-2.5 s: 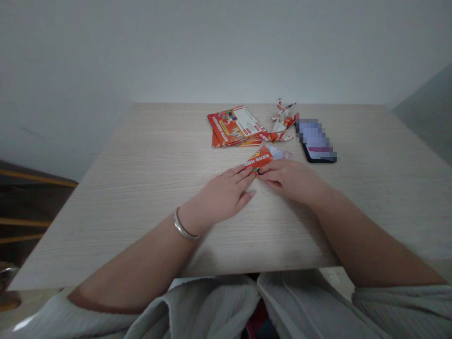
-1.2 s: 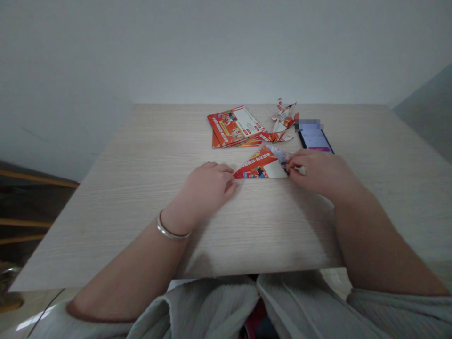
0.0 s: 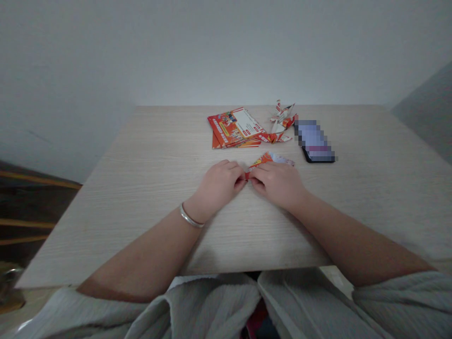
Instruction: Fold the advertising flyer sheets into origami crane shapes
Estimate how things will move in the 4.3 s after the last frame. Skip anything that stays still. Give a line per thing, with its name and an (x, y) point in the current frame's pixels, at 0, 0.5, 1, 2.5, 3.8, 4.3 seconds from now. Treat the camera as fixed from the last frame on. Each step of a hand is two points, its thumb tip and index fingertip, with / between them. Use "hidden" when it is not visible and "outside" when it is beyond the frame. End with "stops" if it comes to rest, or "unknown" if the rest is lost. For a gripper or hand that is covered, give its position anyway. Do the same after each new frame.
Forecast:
partly folded red and blue origami flyer: (264, 162) (264, 162) (259, 165) (252, 160) (252, 163) (252, 166)
left hand: (243, 180)/(241, 183) (233, 181)/(231, 184) (246, 178)/(244, 180) (231, 168)/(229, 173) (231, 171)/(232, 173) (244, 178)/(243, 179)
right hand: (253, 177)/(254, 180) (256, 177)/(256, 179) (257, 177)/(253, 178) (272, 169)/(267, 170) (258, 175)/(258, 173) (251, 177)/(248, 179)

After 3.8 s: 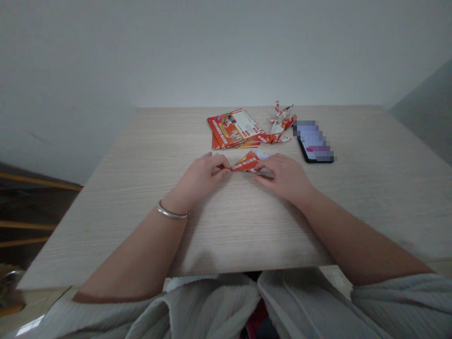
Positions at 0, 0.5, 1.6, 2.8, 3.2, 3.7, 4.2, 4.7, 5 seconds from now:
partly folded red and blue origami flyer: (249, 162) (249, 165) (261, 164) (248, 175) (246, 179) (246, 180) (252, 178) stops
left hand: (228, 171)/(229, 172) (241, 177)/(240, 178) (216, 174)/(217, 176) (242, 198)/(246, 165) (246, 208)/(248, 159) (243, 203)/(245, 154) (230, 171)/(235, 167) (245, 185)/(250, 154) (234, 183)/(241, 166)
right hand: (255, 174)/(256, 173) (247, 177)/(246, 179) (272, 166)/(267, 169) (254, 181)/(251, 163) (256, 182)/(255, 173) (265, 185)/(256, 185) (275, 175)/(265, 178) (257, 185)/(252, 171) (258, 186)/(254, 169)

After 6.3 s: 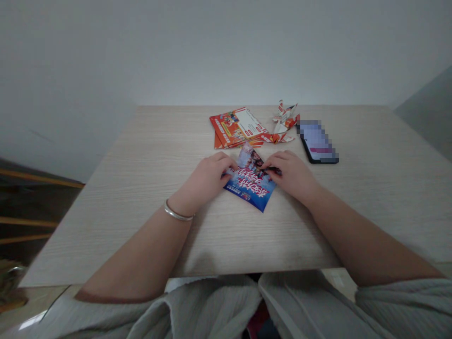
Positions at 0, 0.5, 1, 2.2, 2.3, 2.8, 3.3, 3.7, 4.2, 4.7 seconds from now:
partly folded red and blue origami flyer: (251, 178) (248, 175) (249, 169) (249, 164) (249, 164) (250, 164) (250, 165) (250, 165) (250, 165) (247, 180)
left hand: (227, 175)/(236, 172) (230, 178)/(238, 169) (232, 177)/(241, 171) (245, 190)/(245, 184) (245, 190)/(245, 185) (249, 199)/(250, 185) (246, 202)/(254, 186) (247, 199)/(253, 187) (250, 197)/(250, 189) (254, 207)/(250, 149)
right hand: (268, 171)/(260, 170) (251, 207)/(245, 180) (256, 188)/(253, 188) (261, 173)/(263, 166) (263, 169)/(266, 163) (265, 166)/(266, 161) (265, 160)/(266, 148) (261, 165)/(263, 163) (260, 168)/(265, 166) (257, 176)/(256, 173)

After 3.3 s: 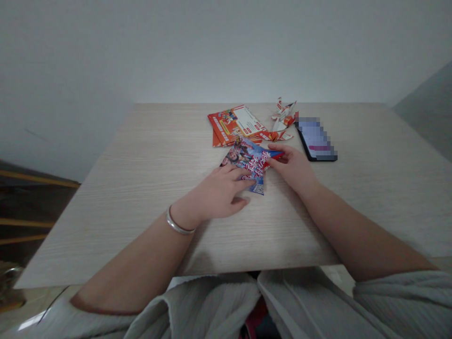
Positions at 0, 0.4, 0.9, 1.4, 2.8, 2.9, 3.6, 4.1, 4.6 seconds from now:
partly folded red and blue origami flyer: (250, 164) (250, 163) (250, 164) (247, 179) (247, 178) (245, 177) (245, 175) stops
left hand: (247, 201)/(254, 185) (248, 198)/(253, 185) (250, 196)/(250, 188) (254, 206)/(250, 148) (252, 196)/(245, 139) (251, 195)/(248, 139) (244, 207)/(244, 148) (241, 191)/(237, 140) (241, 201)/(239, 147)
right hand: (265, 159)/(266, 147) (261, 164)/(263, 161) (260, 167)/(265, 164) (257, 175)/(256, 171) (258, 172)/(263, 168) (261, 172)/(264, 170) (262, 166)/(254, 167) (259, 176)/(253, 170) (263, 174)/(260, 175)

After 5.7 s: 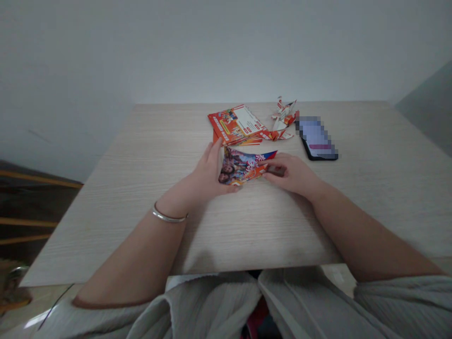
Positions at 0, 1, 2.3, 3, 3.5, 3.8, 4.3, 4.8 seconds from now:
partly folded red and blue origami flyer: (244, 167) (249, 161) (253, 169) (253, 166) (253, 162) (253, 158) stops
left hand: (238, 191)/(221, 138) (239, 177)/(240, 159) (246, 190)/(254, 172) (248, 184)/(246, 174) (244, 177)/(245, 171) (243, 178)/(244, 174) (245, 179)/(245, 177) (247, 182)/(252, 179)
right hand: (261, 173)/(257, 166) (262, 172)/(258, 159) (263, 194)/(254, 171) (261, 186)/(259, 172) (260, 179)/(263, 169) (258, 173)/(263, 162) (258, 164)/(267, 150) (260, 159)/(263, 147)

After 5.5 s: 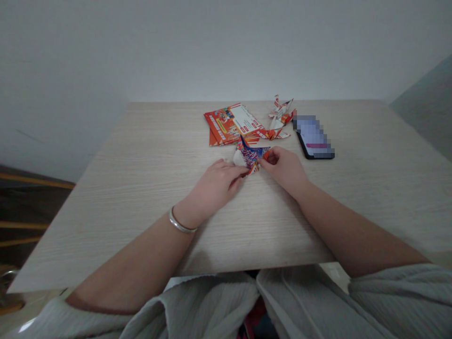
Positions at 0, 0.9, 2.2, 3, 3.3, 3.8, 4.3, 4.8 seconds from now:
partly folded red and blue origami flyer: (251, 157) (245, 167) (243, 171) (246, 177) (247, 182) (246, 184) stops
left hand: (241, 179)/(248, 176) (235, 173)/(237, 148) (237, 174)/(237, 164) (240, 180)/(239, 172) (242, 185)/(242, 176) (241, 186)/(242, 155) (244, 186)/(240, 170) (248, 183)/(248, 165)
right hand: (258, 160)/(266, 164) (254, 166)/(260, 169) (253, 175)/(245, 165) (255, 183)/(249, 171) (255, 181)/(252, 177) (257, 179)/(250, 177) (256, 175)/(253, 178) (258, 174)/(255, 174)

